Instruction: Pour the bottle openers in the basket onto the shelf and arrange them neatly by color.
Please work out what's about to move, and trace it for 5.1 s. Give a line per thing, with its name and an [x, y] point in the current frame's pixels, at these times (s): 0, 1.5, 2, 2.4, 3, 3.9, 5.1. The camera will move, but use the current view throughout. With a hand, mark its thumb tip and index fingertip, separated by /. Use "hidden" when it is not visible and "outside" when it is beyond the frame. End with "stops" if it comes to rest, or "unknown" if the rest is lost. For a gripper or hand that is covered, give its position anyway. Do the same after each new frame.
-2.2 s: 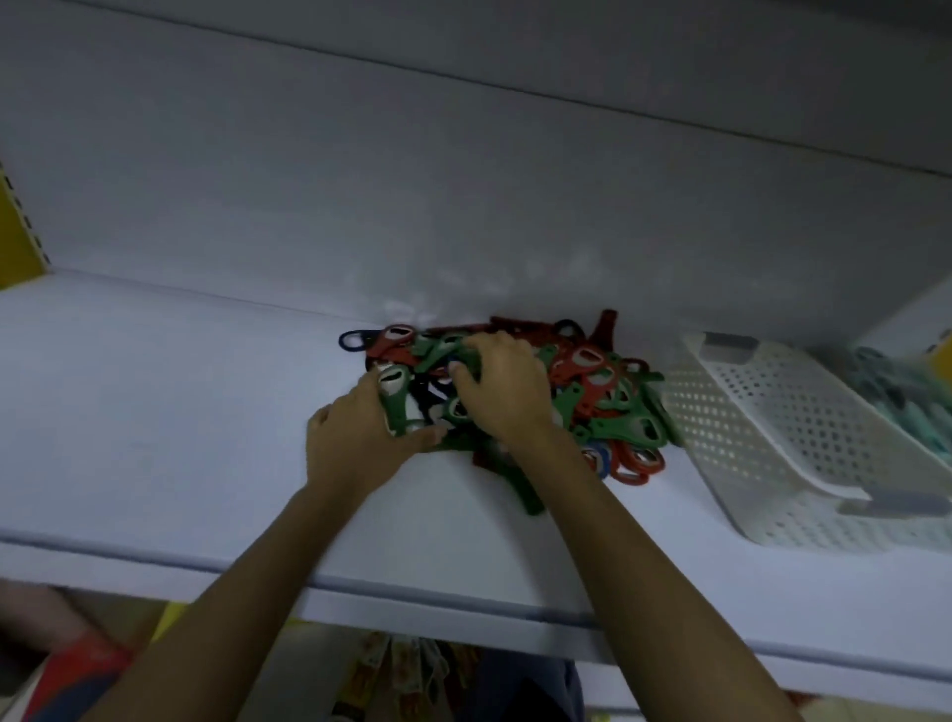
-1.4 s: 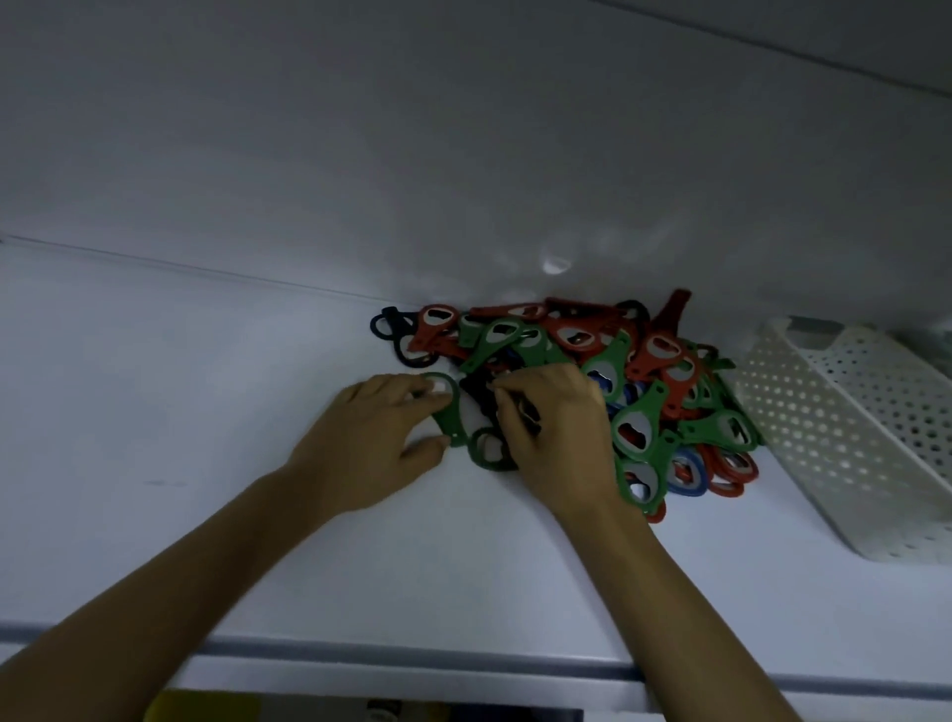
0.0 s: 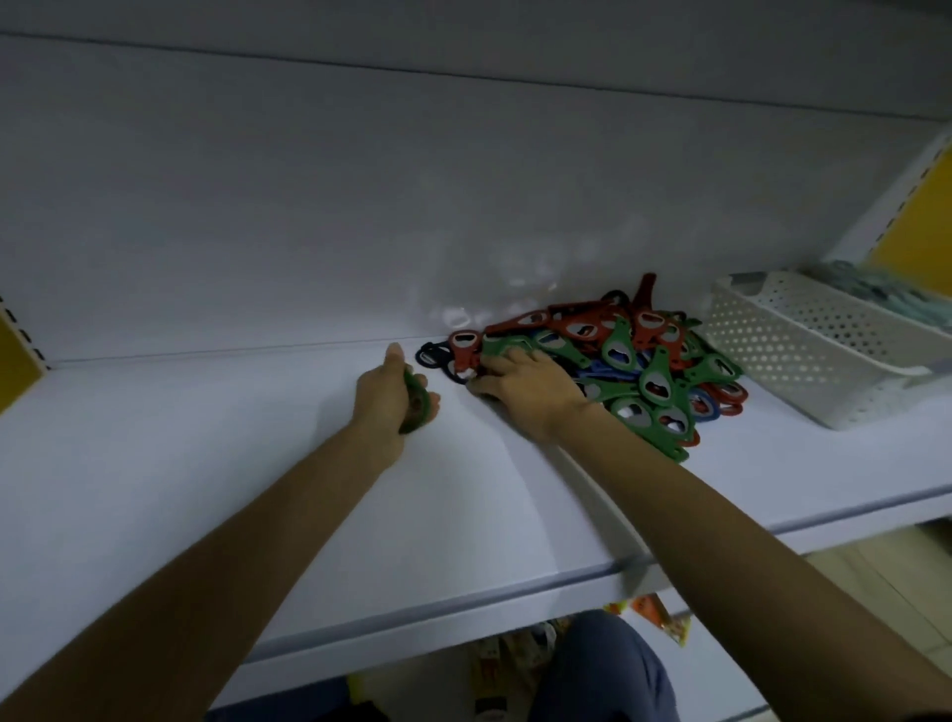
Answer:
stack of green bottle openers: [415, 402] [397, 367] [405, 365] [403, 364] [413, 369] stops
left hand: [395, 346]/[415, 372] [395, 342]/[418, 340] [413, 365]/[418, 335] [413, 368]/[421, 341] [423, 382]/[433, 347] [429, 372]/[434, 350] [427, 351]/[446, 357]
right hand: [479, 385]/[464, 368] [524, 349]/[518, 337] [481, 362]/[467, 328] [504, 321]/[494, 313] [461, 332]/[476, 328] [431, 363]/[464, 344] [425, 369]/[422, 380]

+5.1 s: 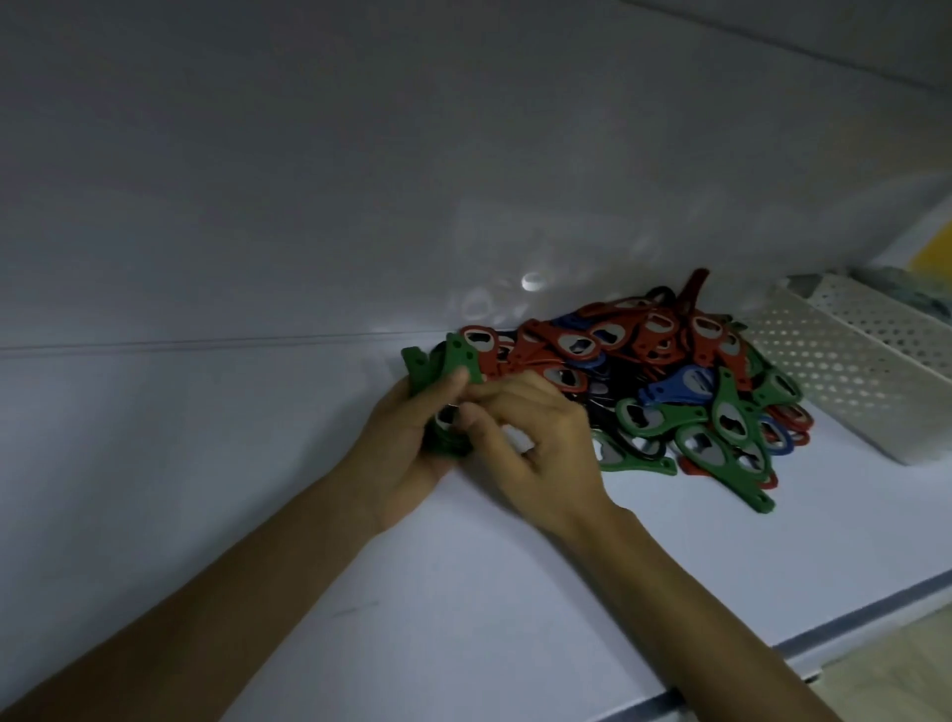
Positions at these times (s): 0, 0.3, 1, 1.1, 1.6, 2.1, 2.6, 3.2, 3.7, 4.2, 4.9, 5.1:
stack of green bottle openers: [445, 395] [469, 406] [483, 414] [465, 415] [281, 426] [68, 399] [75, 395] [50, 388] [27, 385] [18, 384] [29, 383] [20, 381]
left hand: [468, 370]/[482, 370] [495, 423]/[488, 368] [495, 424]/[495, 427] [467, 439]/[473, 438] [293, 461]/[271, 412] [52, 426]/[49, 414] [115, 418]/[15, 364] [52, 404]/[6, 368] [27, 406]/outside [33, 410]/outside [42, 406]/outside [23, 396]/outside
right hand: [471, 399]/[461, 409] [482, 381]/[488, 391] [445, 393]/[447, 378] [414, 410]/[415, 381] [222, 386]/[217, 404] [43, 409]/[72, 418] [116, 377]/[109, 403] [90, 383]/[69, 358] [80, 376]/[48, 347] [88, 385]/[30, 335] [63, 387]/[54, 354] [63, 381]/[49, 346]

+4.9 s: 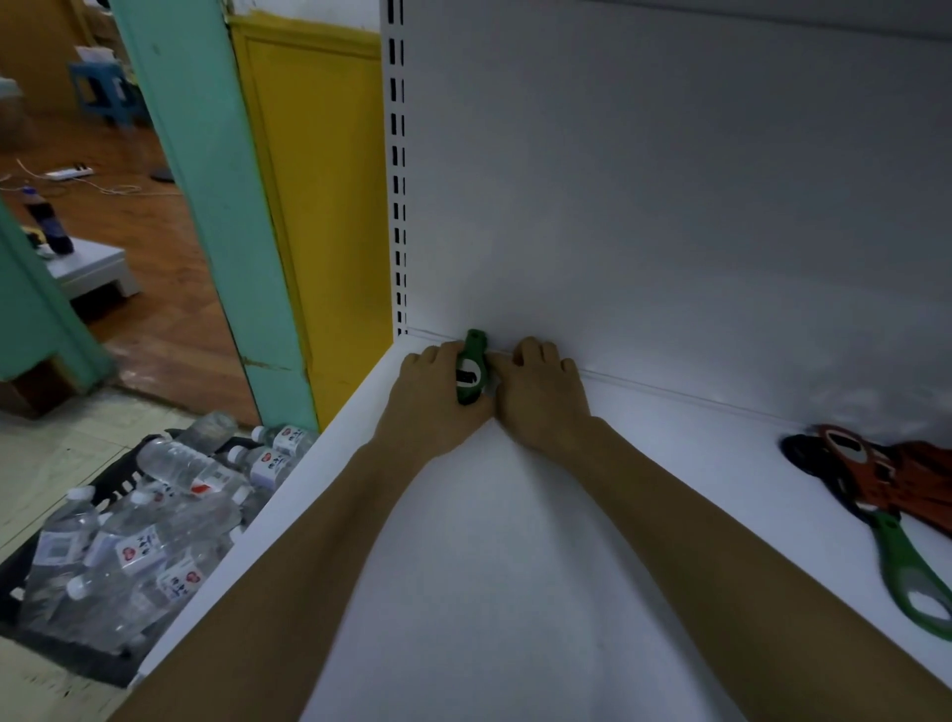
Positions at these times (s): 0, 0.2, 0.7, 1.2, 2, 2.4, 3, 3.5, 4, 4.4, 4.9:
left hand: [486, 389]/[465, 349] [479, 379]/[464, 350] [586, 461]/[577, 374] outside outside outside outside outside outside outside outside
right hand: [497, 379]/[488, 352] [500, 375]/[489, 346] [612, 467]/[607, 410] [951, 643]/outside outside outside outside outside outside outside outside

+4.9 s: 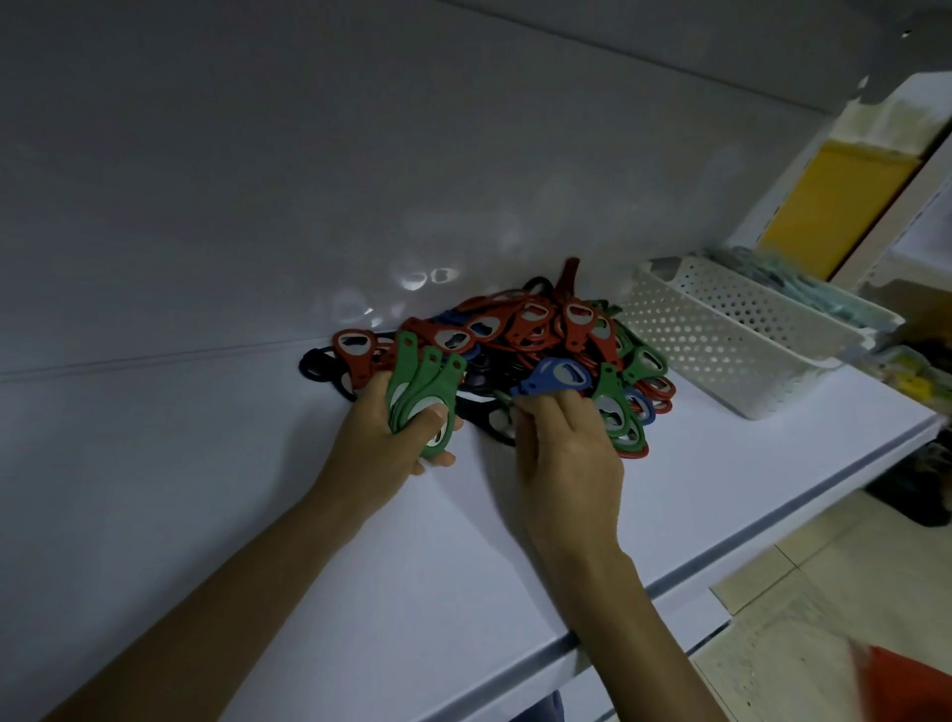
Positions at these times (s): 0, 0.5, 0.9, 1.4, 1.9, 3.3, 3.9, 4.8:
stack of green bottle openers: [425, 396] [422, 402] [427, 407] [417, 403] [383, 391] [277, 401] outside outside
left hand: [438, 404]/[437, 380] [443, 415]/[438, 374] [449, 426]/[451, 382] [447, 393]/[450, 369] [402, 433]/[396, 383] [271, 422]/[219, 341] outside outside
right hand: [529, 409]/[521, 408] [469, 438]/[459, 432] [560, 424]/[540, 403] [451, 436]/[454, 374] [334, 402]/[346, 414] [276, 336]/[257, 334] outside outside

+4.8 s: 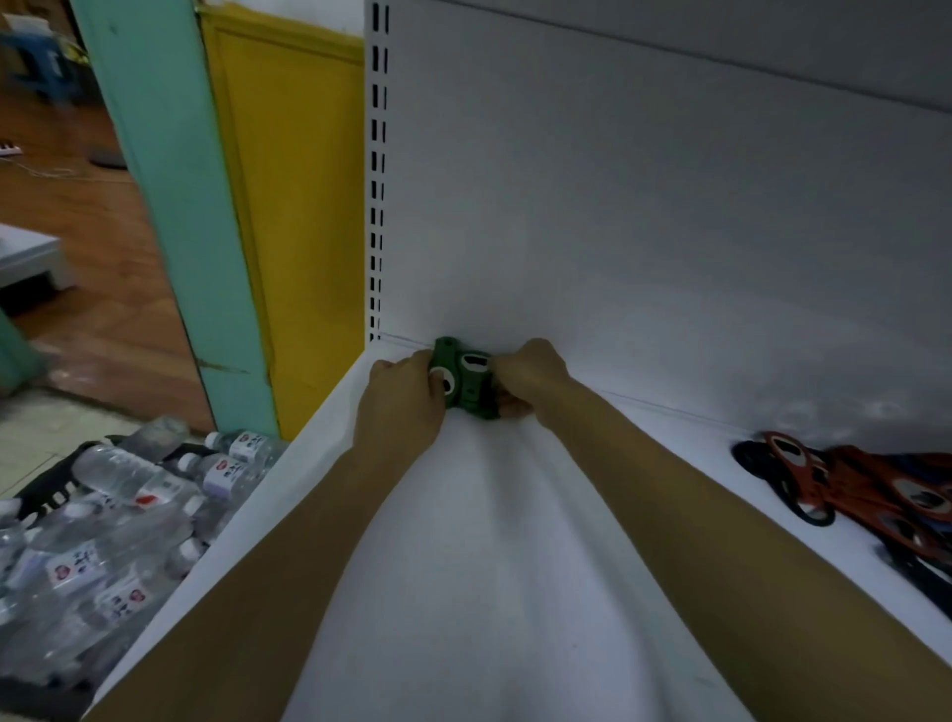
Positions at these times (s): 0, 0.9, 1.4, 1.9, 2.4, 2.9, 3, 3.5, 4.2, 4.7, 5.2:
left hand: [431, 363]/[431, 356] [477, 414]/[446, 366] [499, 421]/[446, 333] [872, 643]/[874, 587] outside outside outside outside outside outside outside
right hand: [485, 368]/[491, 382] [482, 386]/[481, 385] [536, 402]/[525, 397] outside/[947, 618] outside outside outside outside outside outside outside

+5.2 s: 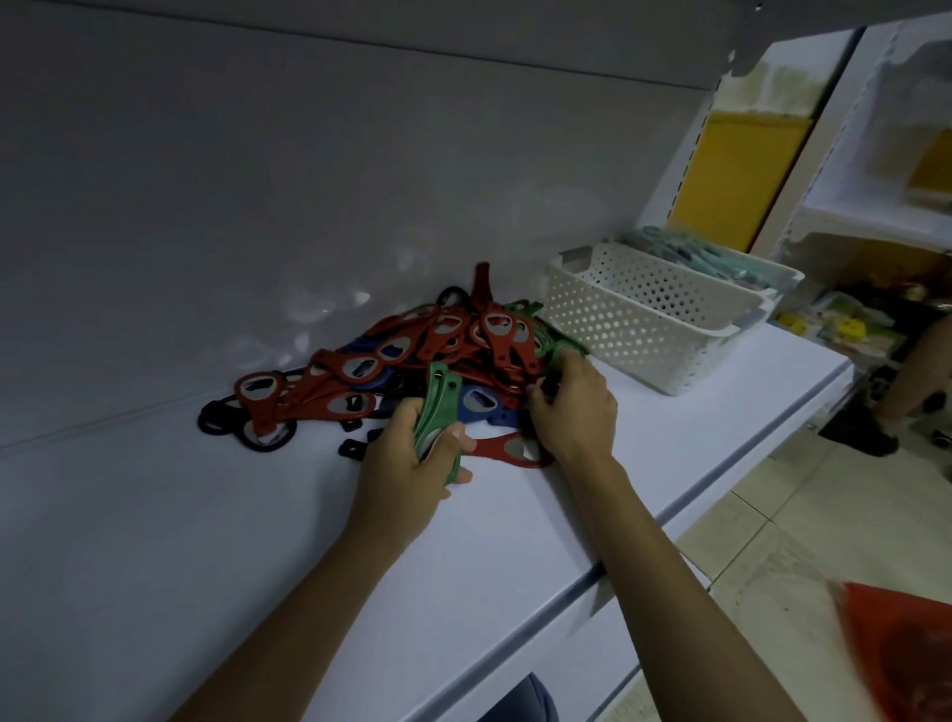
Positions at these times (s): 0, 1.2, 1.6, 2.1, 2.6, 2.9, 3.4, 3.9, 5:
stack of green bottle openers: [439, 420] [443, 423] [423, 410] [418, 413] [388, 406] [386, 402] [390, 406] [417, 406] [133, 453]
left hand: [456, 422]/[458, 418] [407, 387]/[456, 392] [431, 404]/[433, 396] [432, 411]/[427, 394] [411, 399]/[403, 382] [371, 357]/[394, 371] [397, 403]/[386, 378] [417, 395]/[411, 374] [66, 448]/[129, 395]
right hand: [536, 387]/[548, 375] [482, 384]/[481, 391] [470, 349]/[488, 353] [510, 370]/[508, 356] [490, 342]/[489, 336] [402, 383]/[401, 387] [526, 378]/[546, 382] [457, 351]/[445, 345] [42, 420]/[25, 410]

